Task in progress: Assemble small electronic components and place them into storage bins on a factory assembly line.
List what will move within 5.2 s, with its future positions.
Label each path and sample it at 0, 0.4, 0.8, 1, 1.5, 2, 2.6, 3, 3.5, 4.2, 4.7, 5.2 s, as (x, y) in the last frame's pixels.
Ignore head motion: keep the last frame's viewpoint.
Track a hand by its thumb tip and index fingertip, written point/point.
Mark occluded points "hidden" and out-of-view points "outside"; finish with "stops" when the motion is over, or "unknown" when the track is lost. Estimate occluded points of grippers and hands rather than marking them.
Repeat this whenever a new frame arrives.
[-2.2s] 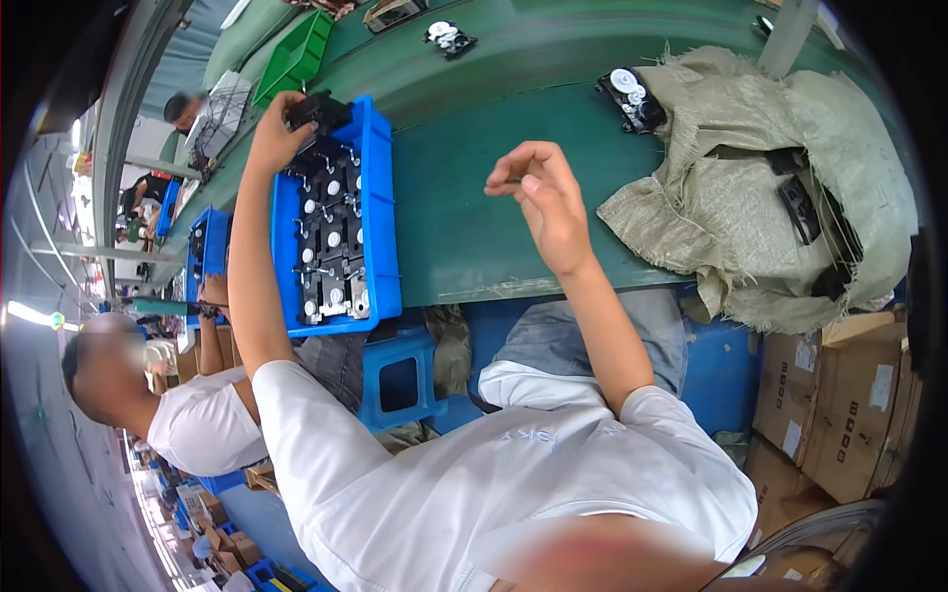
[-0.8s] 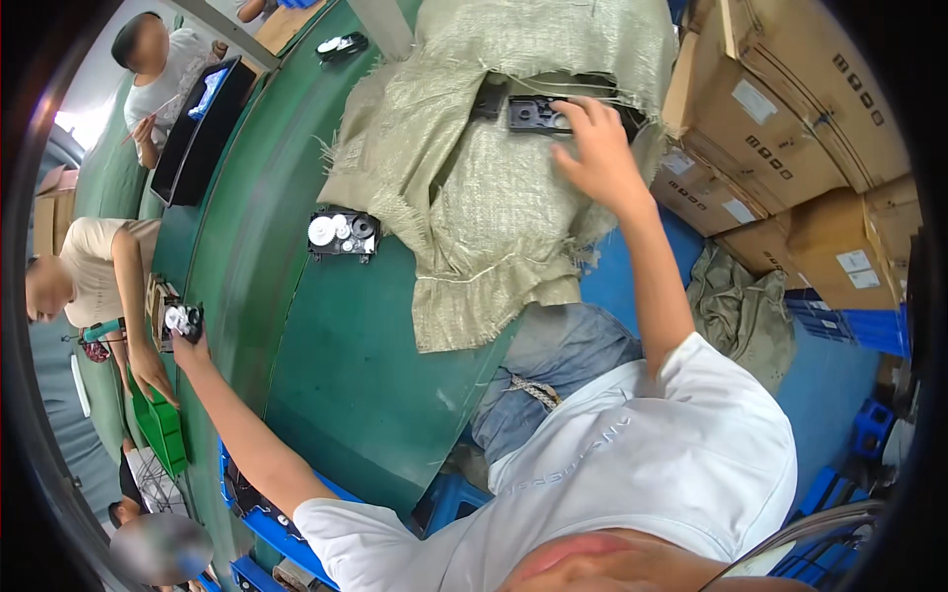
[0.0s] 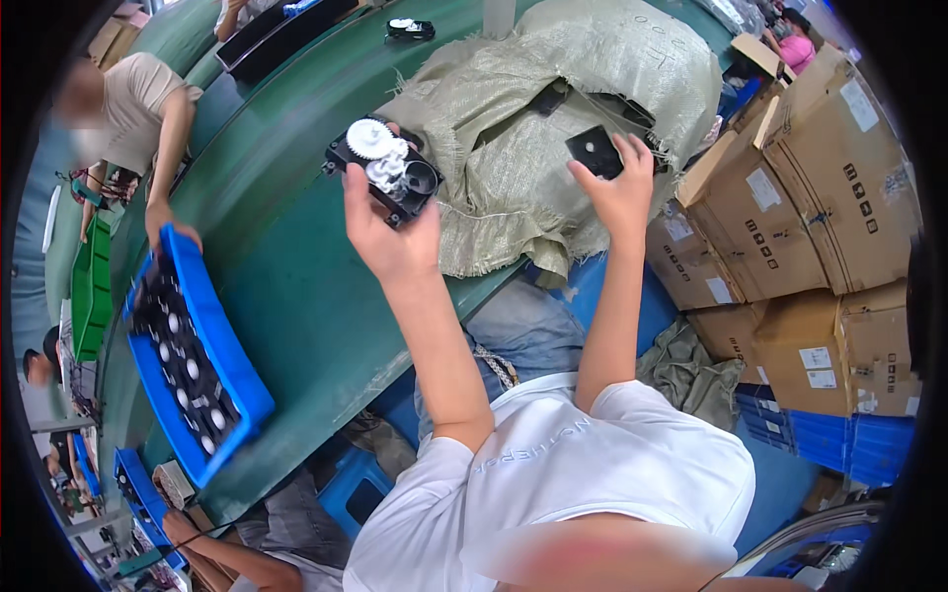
black gearbox base with white gears: (385, 167) (408, 199) (413, 198) (418, 197) (426, 191) (425, 187) (394, 207) (377, 245) (147, 382) (155, 361) (162, 346) (162, 346)
black plastic gearbox cover: (595, 152) (537, 151) (450, 179) (445, 183) (449, 180) (444, 181) (417, 200) (391, 236) (152, 377) (157, 359) (162, 346) (162, 346)
black gearbox base with white gears: (410, 30) (410, 30) (410, 30) (410, 30) (410, 30) (410, 30) (410, 30) (410, 30) (410, 30) (410, 30) (241, 142) (277, 137)
black plastic gearbox cover: hidden hidden hidden hidden hidden hidden hidden hidden hidden hidden (549, 97) (551, 121)
left hand: (353, 167)/(359, 133) (398, 193)/(368, 165) (412, 188)/(380, 173) (415, 184)/(387, 171) (423, 180)/(396, 168) (427, 182)/(395, 173) (435, 229)/(371, 189) (401, 285)/(354, 232) (171, 389)/(140, 377) (157, 254)/(152, 251) (196, 198)/(200, 196) (231, 170)/(245, 152)
right hand: (573, 165)/(610, 134) (513, 157)/(536, 130) (473, 162)/(442, 130) (461, 168)/(435, 133) (465, 167)/(439, 133) (455, 174)/(433, 139) (451, 187)/(404, 159) (421, 205)/(369, 192) (418, 224)/(383, 223) (406, 229)/(387, 232) (580, 153)/(573, 140) (554, 144)/(554, 127)

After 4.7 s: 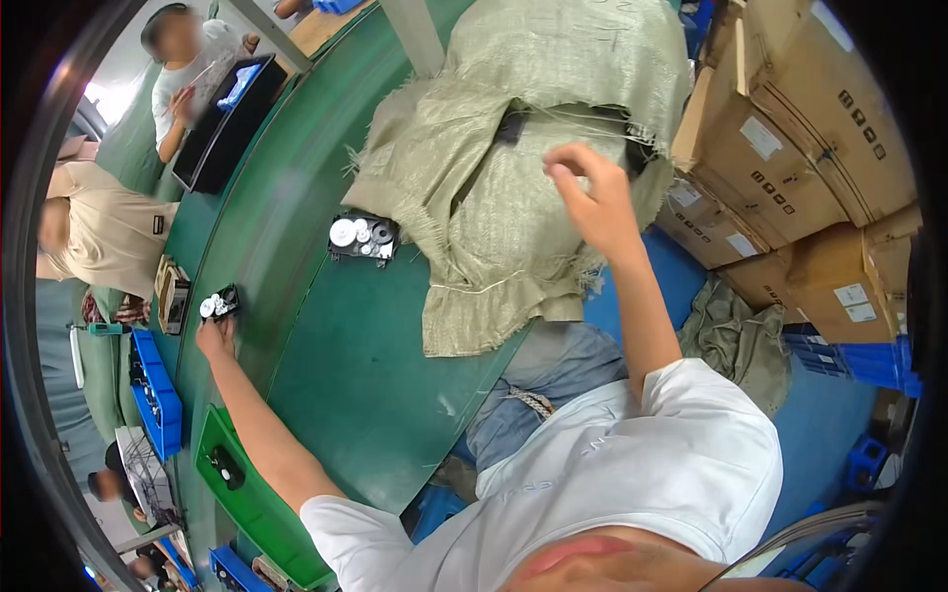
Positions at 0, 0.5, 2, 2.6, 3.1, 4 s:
black gearbox base with white gears: (221, 305) (249, 304) (421, 255) (442, 249) (446, 246) (457, 245)
black plastic gearbox cover: (511, 126) (523, 138) (543, 152) (463, 240) (469, 237) (470, 243)
left hand: (208, 309)/(211, 305) (228, 297)/(234, 273) (399, 272)/(363, 241) (438, 254)/(390, 229) (439, 250)/(409, 220) (439, 251)/(414, 216)
right hand: (563, 178)/(551, 165) (535, 163)/(528, 144) (547, 167)/(546, 136) (483, 251)/(451, 197) stops

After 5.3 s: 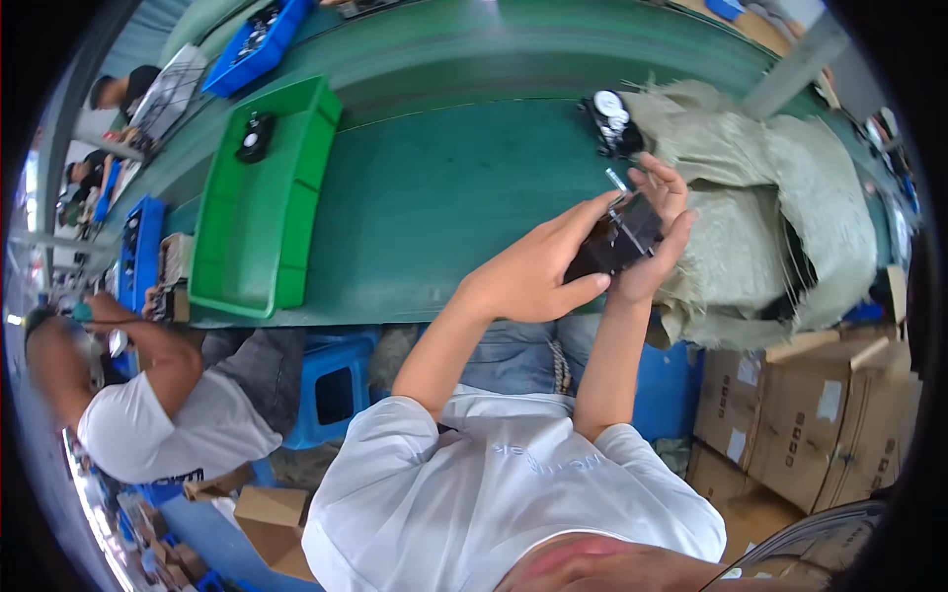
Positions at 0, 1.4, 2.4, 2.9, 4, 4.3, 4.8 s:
black gearbox base with white gears: (607, 244) (256, 131) (279, 151) stops
black plastic gearbox cover: (634, 229) (256, 131) (279, 151) stops
black gearbox base with white gears: hidden (736, 64) (736, 64) (736, 64) (605, 27) (581, 9) (667, 64)
black plastic gearbox cover: hidden hidden hidden hidden (775, 320) (763, 309) (744, 262)
left hand: (600, 292)/(614, 214) (277, 162)/(267, 143) (282, 202)/(265, 185) (333, 173)/(301, 167) outside outside (639, 44)/(662, 41)
right hand: (689, 215)/(647, 182) (612, 195)/(598, 191) (646, 207)/(636, 199) (772, 273)/(786, 263) (777, 339)/(776, 333) (788, 308)/(798, 309) (752, 264)/(774, 242)

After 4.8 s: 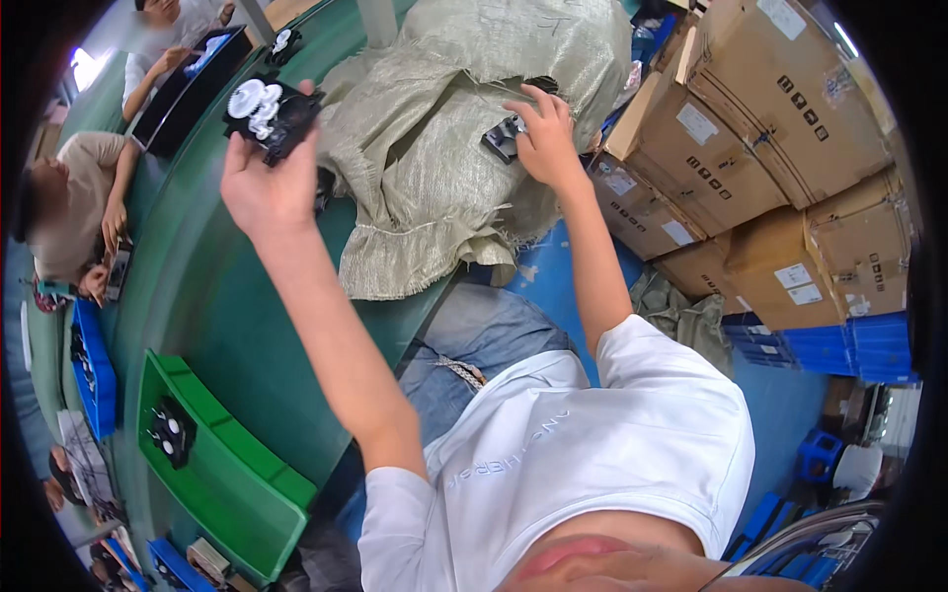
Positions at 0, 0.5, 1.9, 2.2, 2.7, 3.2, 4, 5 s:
black gearbox base with white gears: (273, 115) (365, 178) (323, 237) (327, 234) (339, 226) (349, 232) (235, 388) (168, 400)
black plastic gearbox cover: (505, 139) (545, 118) (356, 210) (358, 210) (365, 206) (371, 209) (249, 373) (168, 400)
left hand: (244, 130)/(261, 98) (338, 183)/(319, 149) (319, 231)/(275, 216) (326, 227)/(283, 211) (314, 225)/(296, 204) (344, 234)/(314, 213) (242, 396)/(189, 371) (124, 317)/(125, 316)
right hand: (513, 131)/(508, 97) (543, 138)/(531, 84) (369, 237)/(341, 204) (372, 235)/(341, 203) (375, 231)/(342, 199) (383, 240)/(337, 188) (287, 422)/(221, 354) (305, 358)/(284, 359)

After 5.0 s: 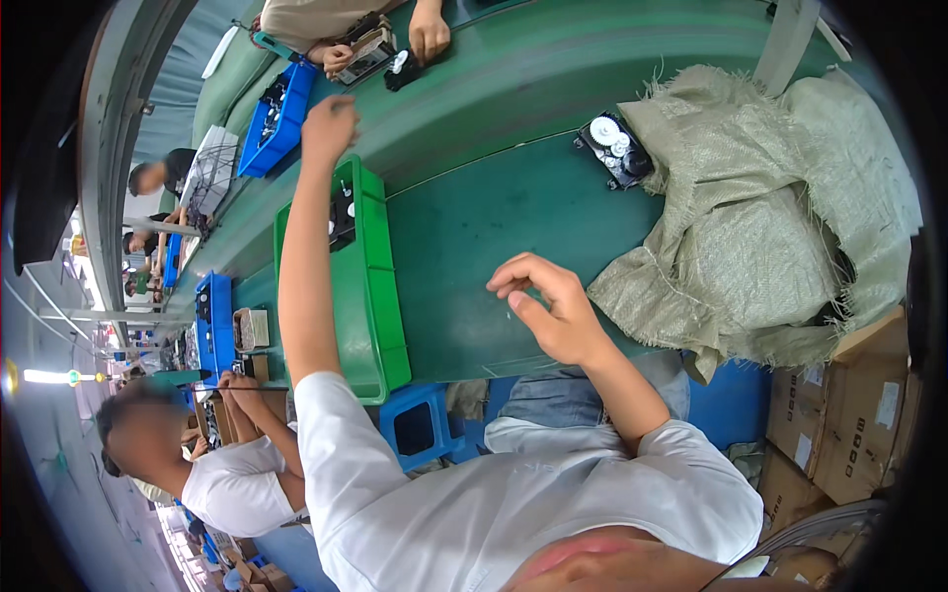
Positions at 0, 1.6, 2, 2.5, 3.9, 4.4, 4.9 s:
black gearbox base with white gears: (403, 70) (533, 147) (540, 148) (519, 133) (626, 249) (653, 257) (659, 259)
black plastic gearbox cover: hidden hidden (834, 242) (792, 252) (748, 269) (691, 264) (688, 269)
left hand: (349, 108)/(349, 106) (494, 119)/(500, 114) (504, 123)/(513, 118) (486, 126)/(500, 112) (611, 230)/(601, 174) (656, 249)/(652, 198) (664, 250)/(660, 200)
right hand: (515, 300)/(497, 286) (829, 258)/(837, 248) (830, 249)/(840, 245) (795, 244)/(819, 235) (773, 276)/(763, 219) (705, 262)/(704, 200) (701, 267)/(700, 204)

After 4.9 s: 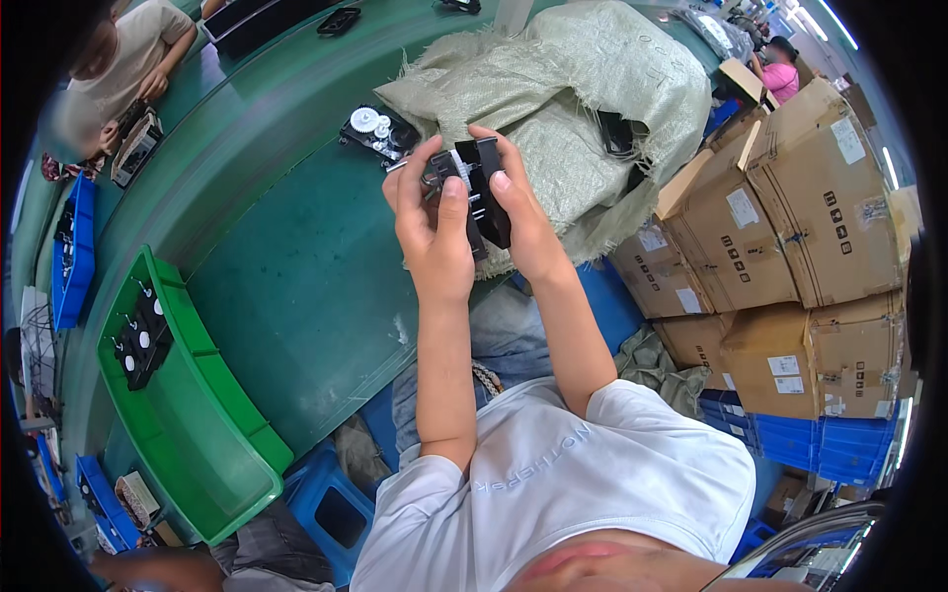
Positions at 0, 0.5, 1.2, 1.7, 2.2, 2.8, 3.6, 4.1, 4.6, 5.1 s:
black gearbox base with white gears: (455, 200) (452, 199) (437, 198) (398, 224) (264, 387) (137, 372) hidden hidden (156, 404) (156, 404)
black plastic gearbox cover: (486, 189) (481, 194) (466, 199) (415, 208) (270, 365) (137, 372) hidden hidden (156, 404) (156, 404)
black gearbox base with white gears: (461, 4) (461, 4) (461, 4) (461, 4) (461, 4) (461, 4) (461, 4) (461, 4) (250, 93) (436, 28)
black plastic gearbox cover: (339, 21) (339, 21) (339, 21) (339, 21) (339, 21) (339, 21) (298, 2) (469, 167) (468, 168) (448, 181)
left hand: (455, 182)/(433, 145) (457, 189)/(429, 148) (445, 188)/(411, 144) (420, 262)/(381, 208) (308, 389)/(236, 352) (144, 384)/(125, 380) (210, 105)/(209, 120) (253, 116)/(256, 122) (196, 133)/(203, 140) (212, 157)/(228, 132)
right hand: (497, 176)/(471, 133) (492, 172)/(456, 138) (468, 180)/(435, 137) (434, 185)/(394, 146) (302, 273)/(254, 279) (364, 273)/(339, 278) (392, 214)/(383, 178) (464, 161)/(454, 141) (463, 162)/(437, 140) (480, 154)/(417, 134)

